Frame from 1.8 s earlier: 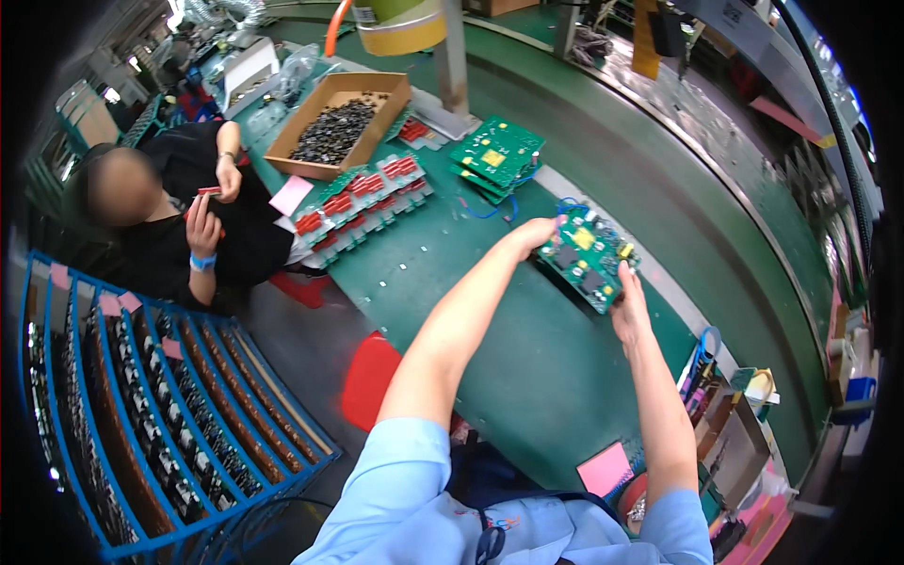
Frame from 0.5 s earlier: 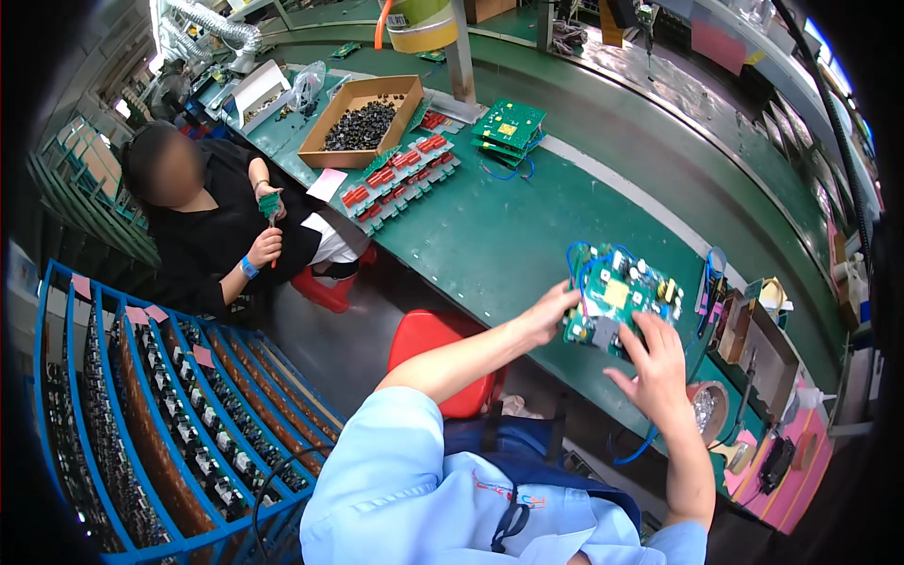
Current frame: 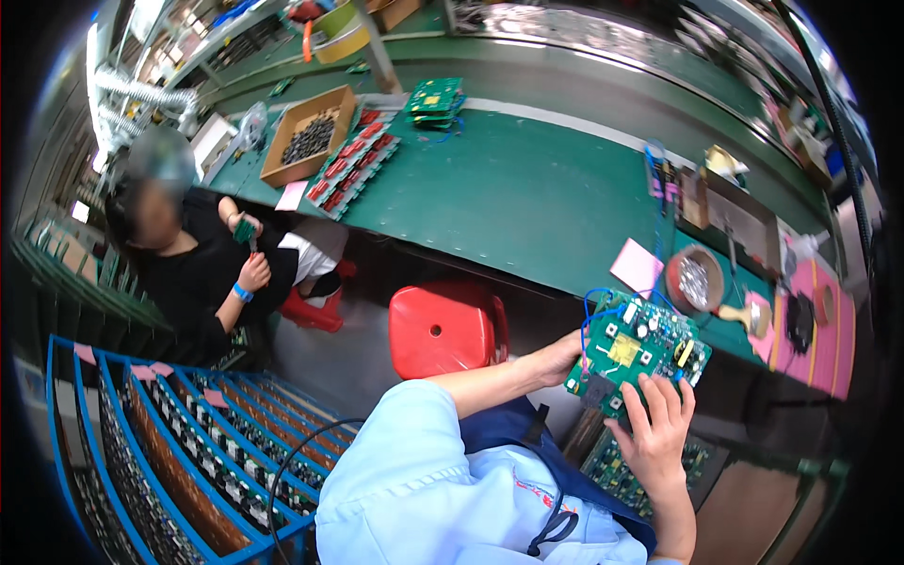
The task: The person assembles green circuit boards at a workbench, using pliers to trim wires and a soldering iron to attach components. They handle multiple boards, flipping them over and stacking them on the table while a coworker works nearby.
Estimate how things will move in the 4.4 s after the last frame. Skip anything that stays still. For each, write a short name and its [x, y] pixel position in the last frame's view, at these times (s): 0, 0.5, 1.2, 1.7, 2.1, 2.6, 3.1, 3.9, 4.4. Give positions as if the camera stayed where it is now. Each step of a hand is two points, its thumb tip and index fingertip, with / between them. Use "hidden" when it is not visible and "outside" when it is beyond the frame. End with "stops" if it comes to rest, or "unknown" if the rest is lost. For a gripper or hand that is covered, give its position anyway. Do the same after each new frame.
green circuit board with blue wires: [638, 356] [649, 487] [598, 503] [571, 523] [579, 509] [592, 536] stops
green circuit board with blue wires: hidden hidden hidden hidden hidden [570, 487] [570, 489] [575, 499] [559, 560]
left hand: [605, 343]/[625, 335] [636, 458]/[644, 452] [605, 474]/[598, 474] [578, 504]/[575, 500] [586, 492]/[585, 486] [576, 485]/[590, 467] [578, 488]/[589, 468] [584, 483]/[588, 471] [575, 471]/[581, 482]
right hand: [614, 424]/[629, 389] [605, 528]/[641, 516] [565, 511]/[586, 519] [546, 525]/[558, 532] [556, 516]/[567, 519] [572, 536]/[582, 539] [571, 534]/[582, 537] [559, 508]/[566, 507] [544, 564]/[554, 563]

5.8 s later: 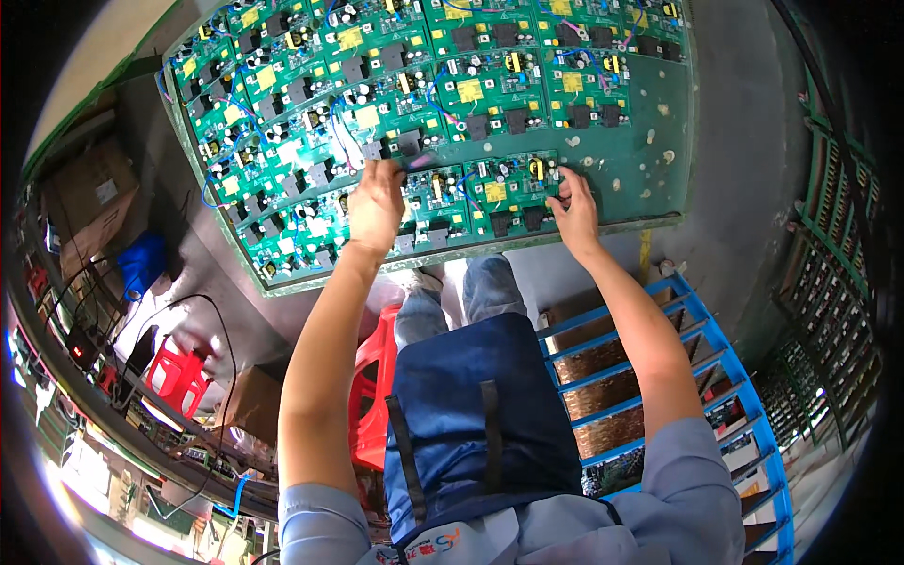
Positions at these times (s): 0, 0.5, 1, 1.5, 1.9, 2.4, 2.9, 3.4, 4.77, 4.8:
green circuit board with yellow pads: hidden hidden hidden hidden [309, 538] [309, 538] [309, 538] [307, 538] [251, 541] [251, 541]
stack of green circuit boards: hidden hidden hidden hidden [311, 530] [311, 530] [311, 530] [310, 533] [258, 548] [258, 548]
left hand: [400, 179]/[402, 171] [432, 257]/[436, 221] [433, 255]/[430, 220] [379, 393]/[375, 375] [322, 478]/[309, 467] [309, 535]/[307, 526] [325, 516]/[324, 512] [311, 517]/[312, 512] [273, 515]/[268, 507] [274, 515]/[270, 507]
right hand: [551, 201]/[560, 169] [549, 205]/[558, 170] [555, 207]/[567, 176] [441, 377]/[439, 358] [302, 464]/[291, 460] [313, 528]/[309, 525] [295, 547]/[294, 545] [282, 537]/[283, 536] [260, 512]/[252, 520] [260, 512]/[252, 521]

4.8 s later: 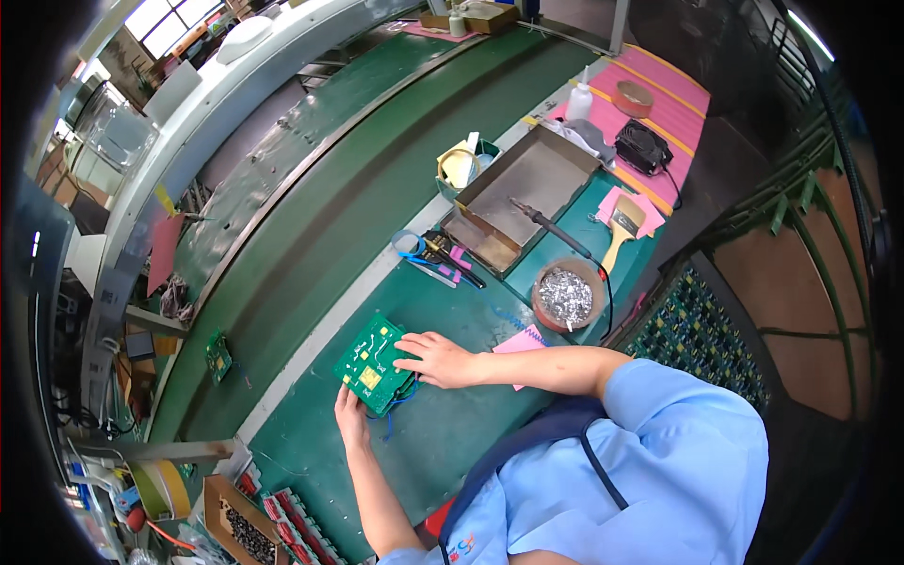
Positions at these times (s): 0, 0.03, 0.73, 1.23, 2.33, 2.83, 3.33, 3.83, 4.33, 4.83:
green circuit board with yellow pads: [376, 363] [376, 362] [365, 377] [351, 400] [358, 406] [358, 411] [360, 409] [362, 419] [369, 426] [361, 445]
left hand: [351, 386]/[353, 376] [349, 387]/[351, 378] [362, 388]/[361, 385] [355, 410]/[352, 403] [354, 413]/[354, 404] [352, 415]/[353, 408] [354, 418]/[354, 409] [342, 428]/[353, 417] [329, 408]/[360, 390] [326, 430]/[353, 414]
right hand: [423, 378]/[400, 363] [423, 378]/[400, 364] [411, 344]/[404, 330] [415, 356]/[403, 338] [417, 341]/[407, 332] [417, 344]/[406, 337] [419, 350]/[408, 339] [421, 355]/[410, 343] [423, 363]/[411, 349] [414, 375]/[400, 363]

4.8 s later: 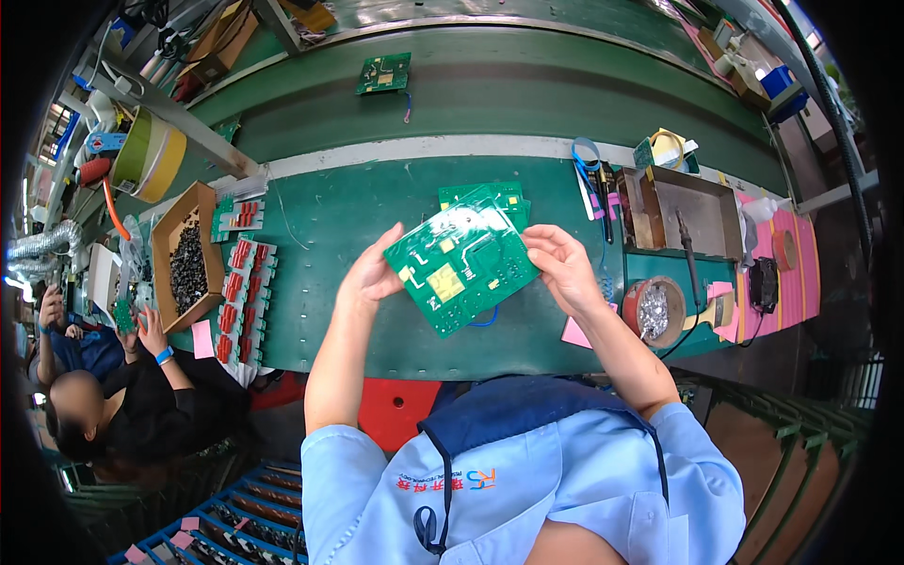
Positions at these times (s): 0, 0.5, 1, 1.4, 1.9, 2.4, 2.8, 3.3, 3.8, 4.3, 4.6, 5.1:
green circuit board with yellow pads: [462, 266] [461, 320] [457, 285] [461, 290] [460, 284] [463, 282] [461, 286] [458, 284] [463, 284] stops
left hand: [394, 224]/[431, 232] [432, 379]/[439, 349] [436, 344]/[445, 314] [405, 290]/[401, 269] [439, 285]/[432, 268] [393, 283]/[399, 261] [434, 286]/[434, 264] [431, 285]/[430, 261] [439, 289]/[434, 257] [438, 273]/[437, 255] [444, 280]/[441, 261] [438, 291]/[435, 264]
right hand: [532, 251]/[527, 230] [529, 227]/[532, 210] [503, 277]/[488, 257] [507, 281]/[494, 260] [511, 283]/[500, 259] [512, 278]/[501, 259] [510, 284]/[499, 261] stops

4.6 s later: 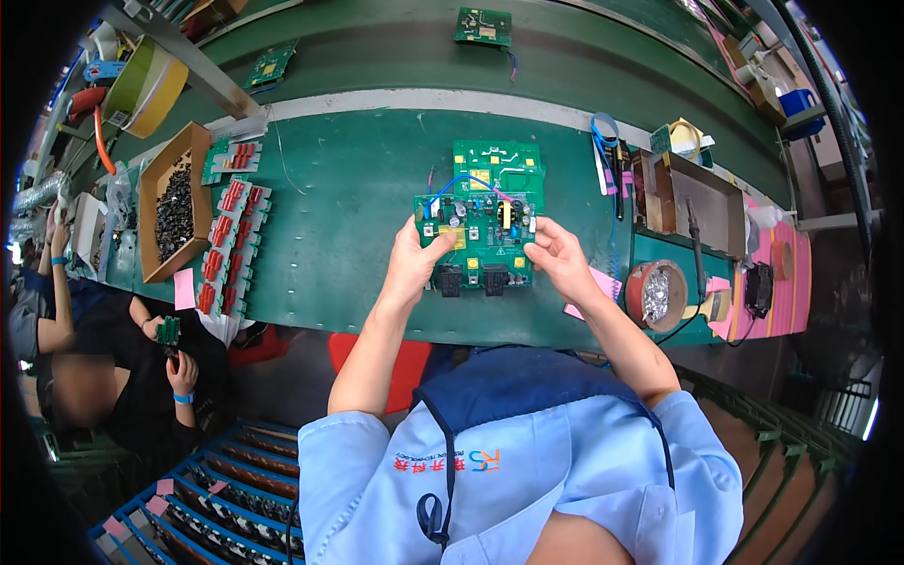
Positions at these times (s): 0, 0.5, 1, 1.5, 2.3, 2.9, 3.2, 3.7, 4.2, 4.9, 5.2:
green circuit board with yellow pads: [475, 242] [475, 246] [475, 255] [499, 278] [502, 287] stops
green circuit board with yellow pads: [483, 27] [483, 27] [483, 27] [483, 27] [483, 27] outside outside [579, 117] [567, 182] [541, 180] [538, 184]
left hand: [454, 234]/[451, 214] [445, 246]/[443, 217] [446, 252]/[445, 226] [384, 225]/[385, 222] [491, 69]/[480, 68] [500, 41]/[493, 41] [477, 37]/[469, 31] [479, 120]/[477, 101] [469, 168]/[472, 151] [477, 185]/[496, 184] [485, 192]/[498, 188]
right hand: [527, 248]/[517, 222] [524, 248]/[512, 224] [523, 255]/[511, 233] [544, 278]/[533, 257] [510, 339]/[503, 310] [513, 329]/[509, 321] [509, 337]/[503, 311] [587, 237]/[587, 221] [592, 193]/[570, 180] [583, 195]/[564, 183] [582, 195]/[562, 185]

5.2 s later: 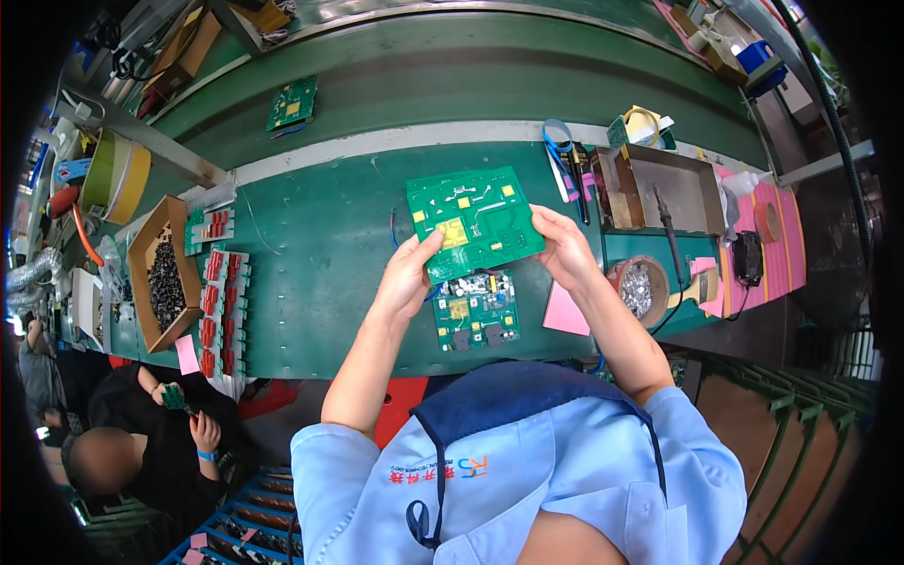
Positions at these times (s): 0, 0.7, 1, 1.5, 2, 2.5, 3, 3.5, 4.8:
green circuit board with yellow pads: [475, 225] [474, 231] [471, 234] [471, 233] [470, 238] [468, 243] [463, 242] [460, 280] [455, 284]
left hand: [438, 231]/[453, 223] [440, 240]/[452, 229] [446, 254]/[453, 234] [445, 256]/[450, 231] [446, 260]/[448, 236] [459, 275]/[453, 247] [443, 277]/[445, 251] [419, 292]/[441, 280] [445, 280]/[431, 261]
right hand: [536, 214]/[515, 206] [531, 215]/[510, 210] [534, 213]/[508, 211] [532, 217]/[507, 211] [536, 217]/[507, 213] [537, 219]/[508, 216] [534, 219]/[505, 217] [527, 296]/[509, 262] [495, 325]/[480, 311]

